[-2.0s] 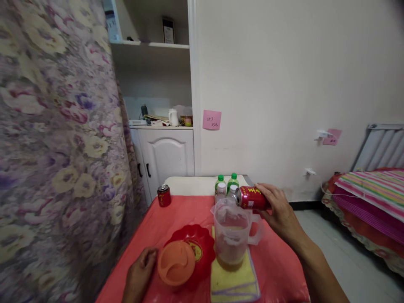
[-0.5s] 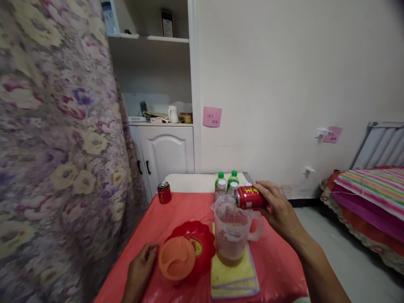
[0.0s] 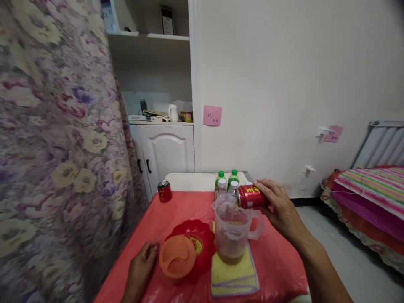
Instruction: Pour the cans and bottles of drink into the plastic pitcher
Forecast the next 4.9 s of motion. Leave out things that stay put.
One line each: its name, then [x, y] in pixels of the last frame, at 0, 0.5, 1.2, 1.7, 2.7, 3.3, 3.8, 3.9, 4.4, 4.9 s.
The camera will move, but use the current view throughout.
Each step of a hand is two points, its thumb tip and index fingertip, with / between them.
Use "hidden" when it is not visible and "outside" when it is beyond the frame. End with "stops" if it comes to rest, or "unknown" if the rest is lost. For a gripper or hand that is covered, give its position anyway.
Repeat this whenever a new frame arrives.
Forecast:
red drink can with yellow lettering: [253, 196] [254, 196] [254, 199] [253, 199] [252, 199] [252, 195] [250, 189] [249, 188] [247, 189] [238, 197]
right hand: [263, 200]/[254, 184] [265, 199]/[255, 184] [266, 201]/[254, 185] [266, 201]/[253, 186] [267, 200]/[253, 186] [265, 195]/[251, 182] [263, 187]/[248, 176] [263, 186]/[247, 176] [264, 185]/[243, 176] [250, 193]/[232, 185]

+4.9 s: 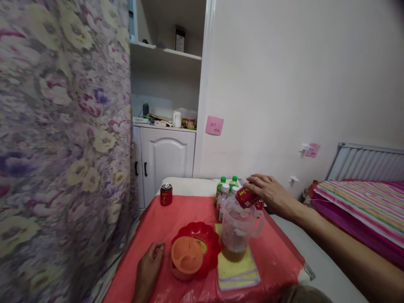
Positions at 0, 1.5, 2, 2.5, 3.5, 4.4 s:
red drink can with yellow lettering: [248, 196] [248, 200] [249, 201] [248, 199] [247, 204] [261, 209]
right hand: [258, 193]/[243, 186] [252, 196]/[242, 190] [255, 197]/[244, 191] [256, 197]/[245, 191] [256, 199]/[243, 193] [263, 226]/[265, 200]

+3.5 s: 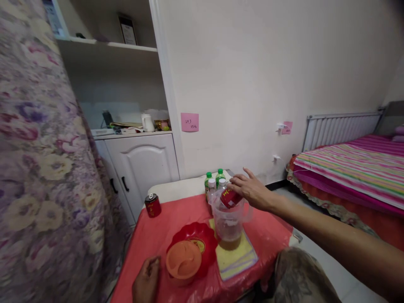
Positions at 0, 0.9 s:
red drink can with yellow lettering: [232, 196] [245, 199]
right hand: [239, 189]/[226, 186] [248, 214]/[247, 188]

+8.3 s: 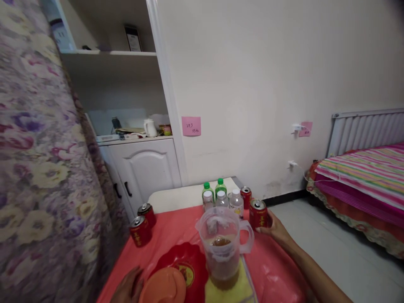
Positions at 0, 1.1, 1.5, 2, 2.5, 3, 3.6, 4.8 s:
red drink can with yellow lettering: [258, 215] [244, 214] [241, 215] [239, 212] [239, 207] [237, 204] [232, 200] [234, 195]
right hand: [257, 228]/[257, 207] [255, 226]/[244, 202] [254, 226]/[240, 203] [254, 219]/[238, 201] [253, 212]/[240, 197] [252, 208]/[238, 192] [248, 203]/[233, 187] [248, 198]/[235, 183]

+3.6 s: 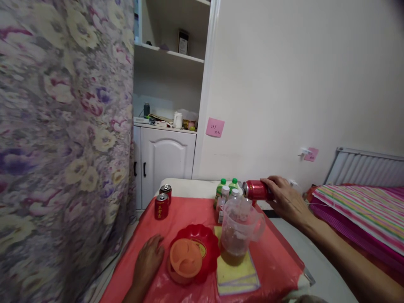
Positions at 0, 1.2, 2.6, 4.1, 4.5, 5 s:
red drink can with yellow lettering: [258, 190] [261, 187] [260, 187] [257, 189] [254, 192] [249, 200]
right hand: [271, 195]/[261, 181] [272, 190]/[264, 178] [273, 188]/[263, 177] [271, 187]/[259, 178] [270, 190]/[255, 181] [265, 198]/[246, 190]

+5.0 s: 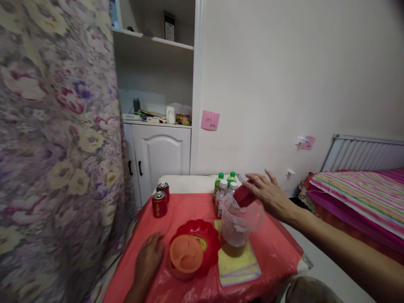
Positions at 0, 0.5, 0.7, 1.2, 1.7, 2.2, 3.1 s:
red drink can with yellow lettering: [246, 194] [243, 200] [246, 199] [248, 199] [250, 197] [251, 197] [237, 260]
left hand: [159, 241]/[163, 236] [159, 242]/[163, 236] [159, 242]/[164, 236] [159, 242]/[163, 236] [159, 242]/[163, 237] [160, 243]/[163, 238] [154, 239]/[152, 236]
right hand: [262, 191]/[243, 184] [253, 192]/[237, 190] [257, 192]/[240, 189] [267, 195]/[246, 188] [266, 194]/[248, 187] [266, 195]/[252, 187] [253, 292]/[230, 253]

